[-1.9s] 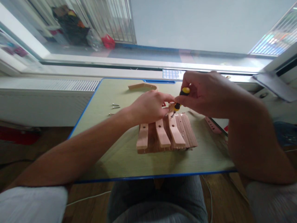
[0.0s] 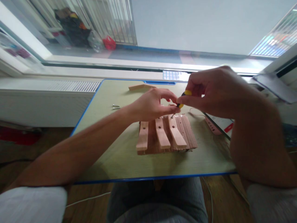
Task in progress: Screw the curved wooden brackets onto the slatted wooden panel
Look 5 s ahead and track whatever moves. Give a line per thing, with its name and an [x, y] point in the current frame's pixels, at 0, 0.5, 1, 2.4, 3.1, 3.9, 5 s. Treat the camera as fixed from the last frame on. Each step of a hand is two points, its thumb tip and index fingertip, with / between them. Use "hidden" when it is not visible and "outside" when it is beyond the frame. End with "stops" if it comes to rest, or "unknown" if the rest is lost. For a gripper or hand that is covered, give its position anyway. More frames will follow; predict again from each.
right hand: [180, 101]/[193, 100] [181, 102]/[182, 96] [184, 100]/[186, 101] [182, 98]/[186, 99] [182, 99]/[178, 96] [175, 99]/[188, 97] [176, 97]/[185, 98]

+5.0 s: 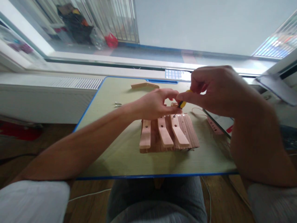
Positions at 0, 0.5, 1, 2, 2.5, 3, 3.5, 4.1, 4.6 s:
right hand: [180, 95]/[188, 97] [187, 103]/[184, 101] [179, 97]/[199, 98] [182, 98]/[194, 98] [186, 102]/[184, 98] [181, 99]/[192, 100] [184, 101]/[184, 97] [184, 97]/[197, 99] [180, 95]/[200, 97]

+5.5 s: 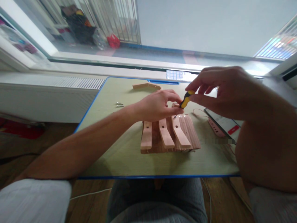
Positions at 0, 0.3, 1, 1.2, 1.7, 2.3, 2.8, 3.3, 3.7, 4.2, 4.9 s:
right hand: [194, 96]/[190, 97] [187, 95]/[196, 98] [195, 99]/[188, 98] [194, 98]/[190, 98] [181, 97]/[201, 98] [192, 101]/[187, 100] [181, 96]/[198, 99] [190, 102]/[186, 101] [184, 99]/[194, 102] [183, 100]/[189, 98] [182, 98]/[195, 101]

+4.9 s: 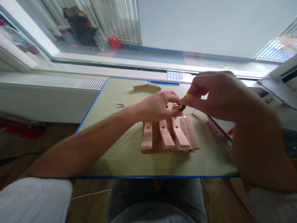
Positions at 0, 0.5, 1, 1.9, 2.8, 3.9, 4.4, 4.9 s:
right hand: [182, 99]/[194, 102] [181, 97]/[197, 99] [179, 100]/[192, 100] [178, 98]/[197, 99] [185, 98]/[192, 100] [186, 101]/[192, 102] [179, 100]/[198, 101] [190, 104]/[184, 103]

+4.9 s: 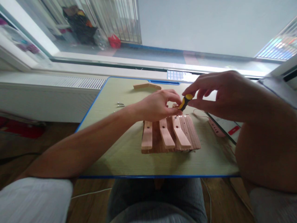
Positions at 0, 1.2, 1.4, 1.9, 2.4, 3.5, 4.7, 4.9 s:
right hand: [191, 103]/[185, 102] [190, 102]/[186, 102] [191, 101]/[186, 103] [186, 100]/[190, 100] [180, 96]/[197, 98] [183, 98]/[199, 101] [182, 98]/[196, 102] [179, 99]/[198, 102]

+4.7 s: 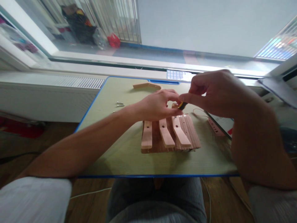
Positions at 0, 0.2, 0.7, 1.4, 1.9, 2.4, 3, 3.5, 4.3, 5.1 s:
right hand: [181, 98]/[195, 101] [178, 98]/[197, 101] [187, 104]/[181, 104] [180, 102]/[193, 103] [188, 104]/[184, 103] [184, 101]/[192, 103] [189, 106]/[184, 104] [184, 103]/[193, 104] [179, 103]/[188, 101] [184, 103]/[188, 102]

